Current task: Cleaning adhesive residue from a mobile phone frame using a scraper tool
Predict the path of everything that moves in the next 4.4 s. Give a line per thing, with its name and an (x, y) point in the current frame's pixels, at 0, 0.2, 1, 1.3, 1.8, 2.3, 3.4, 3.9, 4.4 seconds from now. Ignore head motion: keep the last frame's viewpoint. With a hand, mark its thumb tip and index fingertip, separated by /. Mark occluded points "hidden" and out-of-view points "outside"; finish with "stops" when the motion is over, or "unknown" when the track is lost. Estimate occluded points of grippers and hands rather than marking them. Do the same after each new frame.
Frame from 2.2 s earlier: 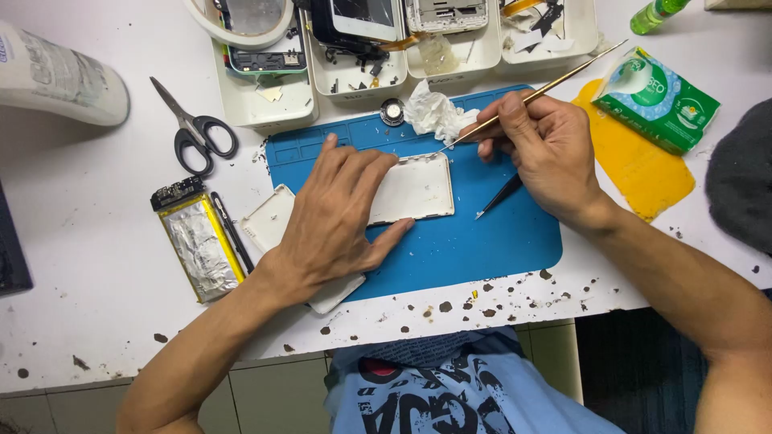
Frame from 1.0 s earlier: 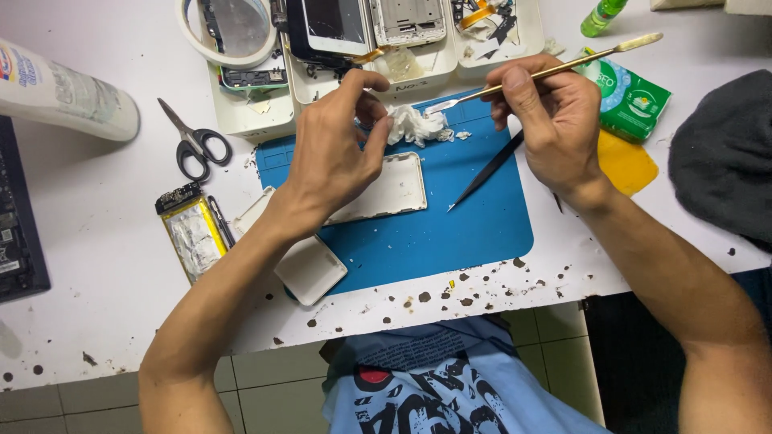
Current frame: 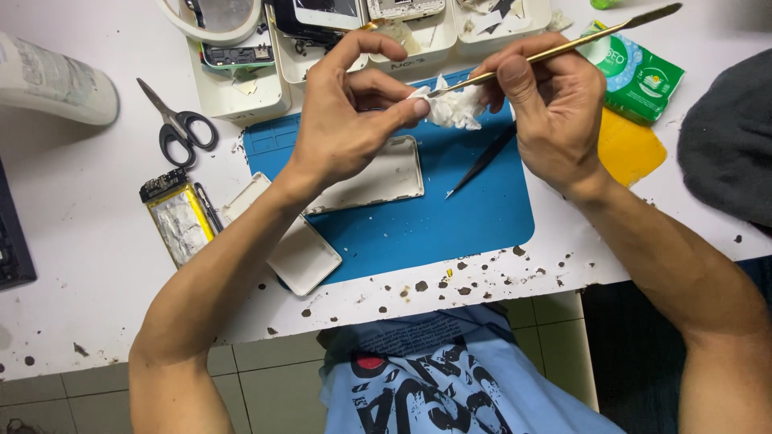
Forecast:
gold metal scraper tool: (554, 52) (555, 50) (575, 48) (581, 44) (587, 54) (611, 28) (484, 77) (476, 100) (475, 97)
crumpled white tissue: (451, 106) (455, 106) (455, 112) (468, 109) (462, 95) (465, 78) (415, 76) stops
left hand: (429, 108)/(404, 61) (442, 109)/(415, 63) (451, 113)/(414, 68) (460, 112)/(421, 69) (459, 92)/(403, 52) (438, 81)/(446, 70) (348, 211)/(318, 148) (346, 208)/(328, 144) (345, 207)/(329, 144)
right hand: (506, 65)/(490, 70) (526, 60)/(512, 59) (551, 51)/(534, 55) (570, 39)/(551, 44) (575, 54)/(551, 57) (613, 27)/(580, 28) (432, 108)/(438, 96) (419, 126)/(434, 113) (422, 118)/(433, 107)

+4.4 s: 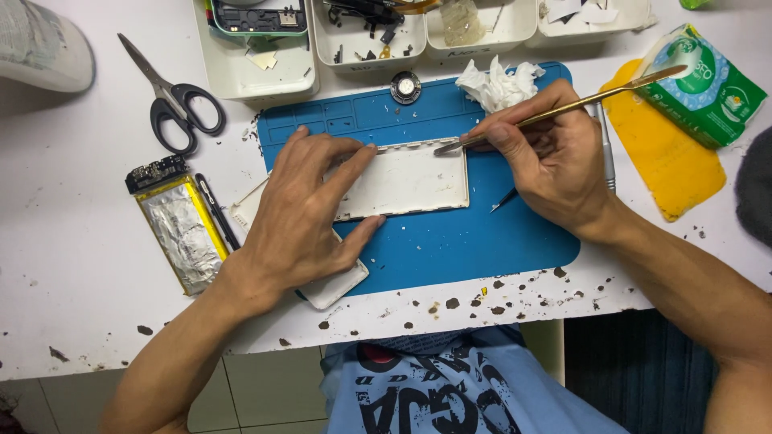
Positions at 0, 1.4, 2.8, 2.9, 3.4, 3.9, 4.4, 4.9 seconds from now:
gold metal scraper tool: (560, 111) (613, 74) (560, 126) (556, 131) (596, 97) (576, 97) (574, 98) (562, 95)
right hand: (489, 128)/(504, 116) (543, 84)/(547, 78) (477, 147)/(496, 132) (473, 151)/(493, 133) (527, 109)/(518, 101) (504, 114)/(513, 99) (495, 119)/(504, 105) (487, 120)/(496, 110)

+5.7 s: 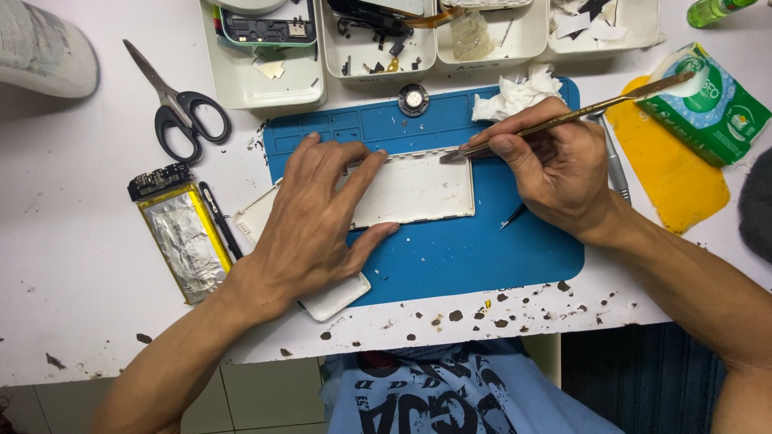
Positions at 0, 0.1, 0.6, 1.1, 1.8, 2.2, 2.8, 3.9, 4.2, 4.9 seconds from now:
gold metal scraper tool: (567, 117) (566, 118) (567, 121) (563, 117) (565, 115) (556, 128) (554, 128) (555, 131) (562, 118) (553, 133)
right hand: (495, 140)/(495, 131) (493, 141)/(495, 132) (500, 141)/(492, 133) (498, 139)/(493, 133) (501, 132)/(491, 135) (490, 146)/(483, 138) (487, 142)/(479, 137) (488, 149)/(482, 143) (500, 136)/(489, 136) (488, 149)/(482, 140)

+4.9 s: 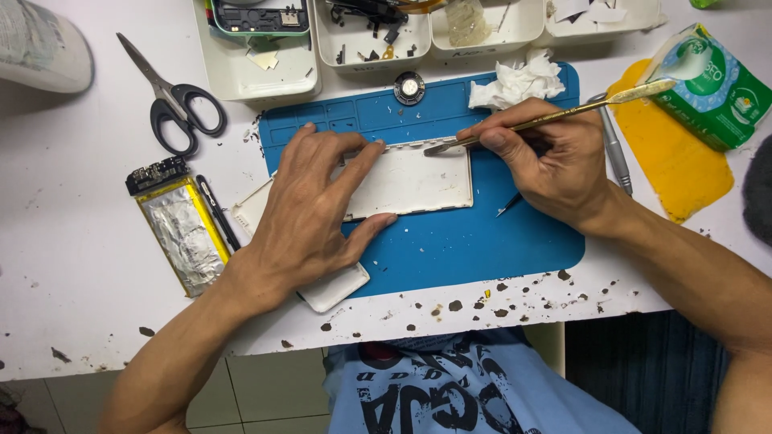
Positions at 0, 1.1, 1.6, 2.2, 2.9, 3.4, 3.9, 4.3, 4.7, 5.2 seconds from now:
gold metal scraper tool: (550, 118) (552, 111) (570, 97) (568, 93) (621, 118) (591, 106) (558, 176) (550, 194) (541, 206) (540, 208)
right hand: (484, 136)/(478, 128) (491, 127)/(479, 122) (514, 112)/(493, 124) (511, 113)/(486, 123) (565, 124)/(529, 116) (713, 252)/(579, 76) (493, 180)/(461, 148) (493, 196)/(457, 160) (491, 200)/(453, 155) (489, 201)/(453, 157)

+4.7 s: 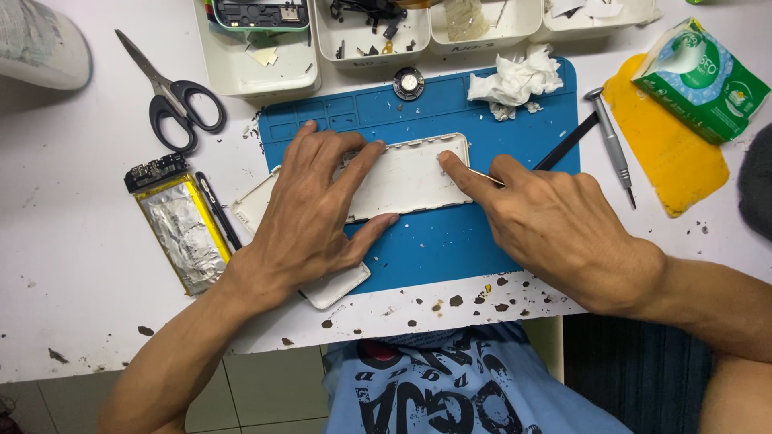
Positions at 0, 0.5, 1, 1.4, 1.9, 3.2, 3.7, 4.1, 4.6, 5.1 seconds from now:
gold metal scraper tool: (538, 200) (538, 202) (529, 198) (535, 196) (549, 184) (542, 189) (554, 182) (541, 175) (575, 137) (555, 116)
right hand: (489, 195)/(451, 151) (487, 196)/(451, 152) (473, 191)/(440, 149) (480, 196)/(445, 155) (492, 187)/(454, 137) (479, 183)/(458, 147) (482, 176)/(456, 137) (474, 171)/(446, 138) (494, 150)/(505, 132) (462, 137)/(462, 117)

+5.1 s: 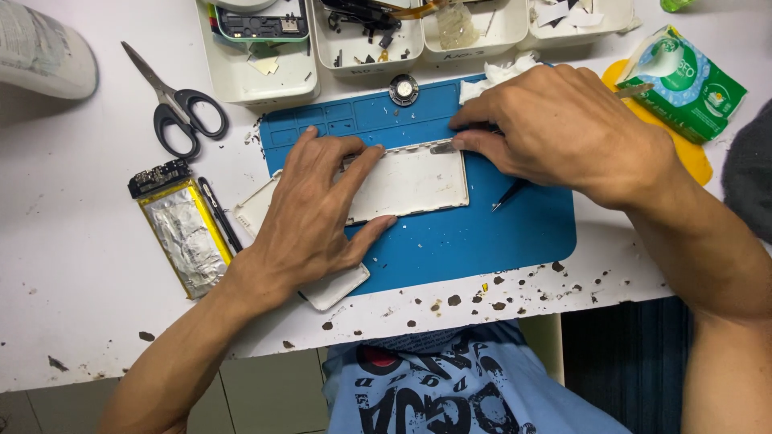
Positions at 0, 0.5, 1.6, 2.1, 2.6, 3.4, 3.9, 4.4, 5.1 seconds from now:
gold metal scraper tool: (543, 118) (534, 114) (528, 121) (535, 118) (538, 118) (531, 121) (563, 116) (548, 123) (541, 126)
right hand: (455, 140)/(456, 121) (453, 135)/(451, 126) (446, 140)/(449, 127) (453, 139)/(451, 128) (456, 142)/(454, 129) (448, 142)/(452, 128) (472, 143)/(477, 123) (459, 146)/(467, 131) (451, 149)/(467, 128)

